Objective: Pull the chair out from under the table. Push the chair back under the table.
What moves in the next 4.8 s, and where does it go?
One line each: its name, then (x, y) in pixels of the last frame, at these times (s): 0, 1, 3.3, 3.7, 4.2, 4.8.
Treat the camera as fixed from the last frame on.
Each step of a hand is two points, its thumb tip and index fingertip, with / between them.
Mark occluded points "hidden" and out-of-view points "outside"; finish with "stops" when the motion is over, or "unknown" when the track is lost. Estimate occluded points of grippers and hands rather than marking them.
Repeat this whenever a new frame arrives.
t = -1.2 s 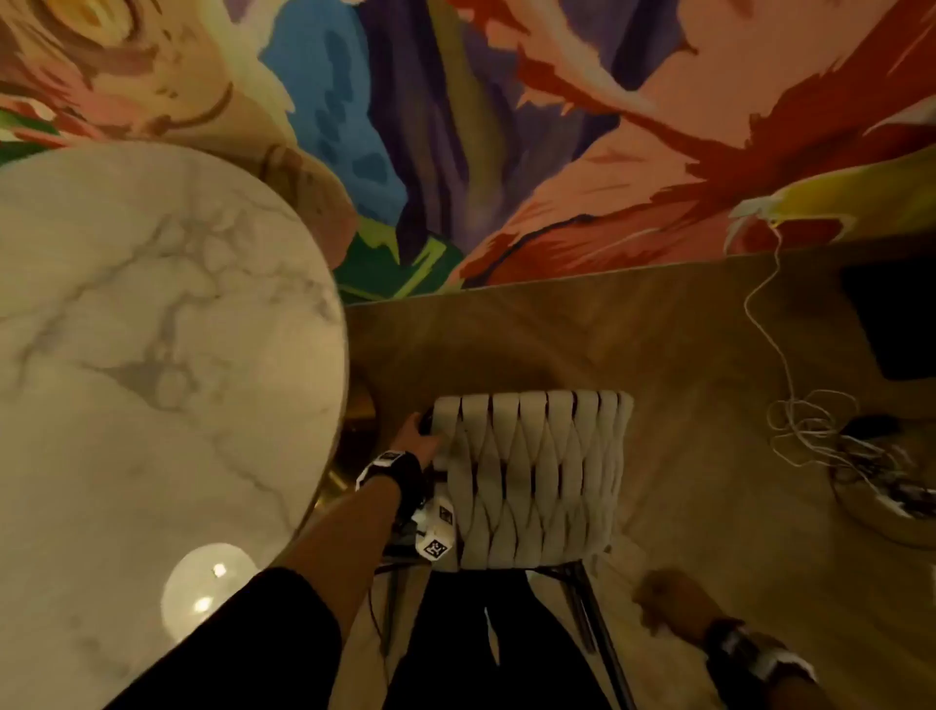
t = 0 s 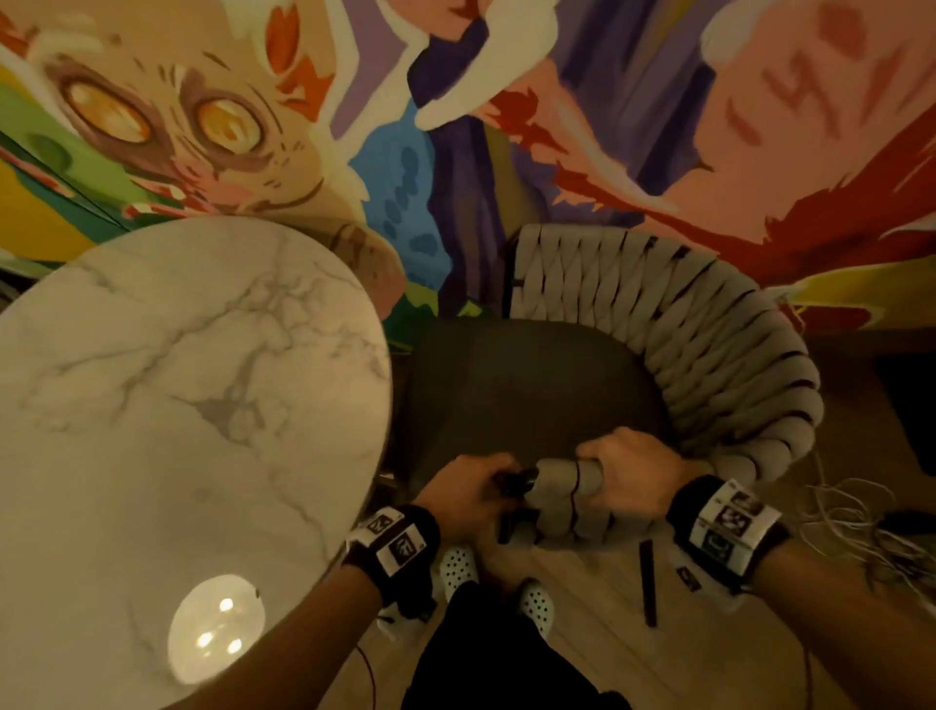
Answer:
grey woven-back chair with dark seat: (622, 388) (611, 564) (517, 415) (511, 409) (503, 432) (514, 435)
left hand: (514, 502)/(520, 482) outside outside outside outside (437, 608)/(432, 583)
right hand: (580, 505)/(589, 490) outside (588, 478)/(593, 442) (477, 622)/(463, 558) (481, 604)/(475, 572) (614, 493)/(622, 497)

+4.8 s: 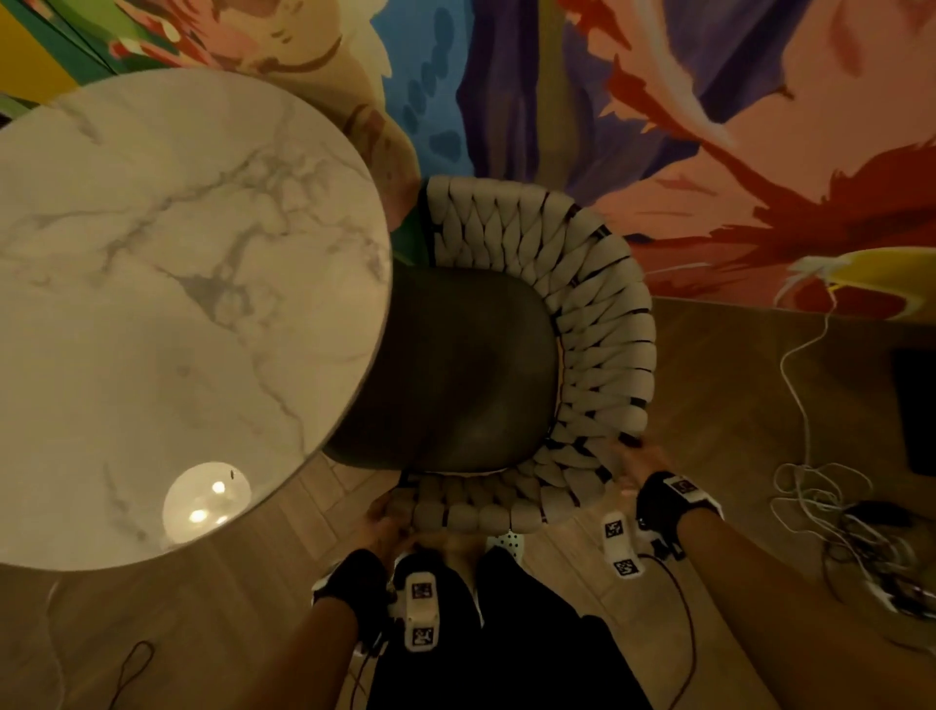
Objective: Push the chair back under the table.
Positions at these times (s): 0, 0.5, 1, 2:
left hand: (409, 516)/(407, 493) (414, 517)/(410, 498) (415, 511)/(400, 490) (384, 488)/(381, 484)
right hand: (604, 436)/(610, 441) (608, 428)/(616, 440) (599, 432)/(602, 439) (581, 423)/(588, 427)

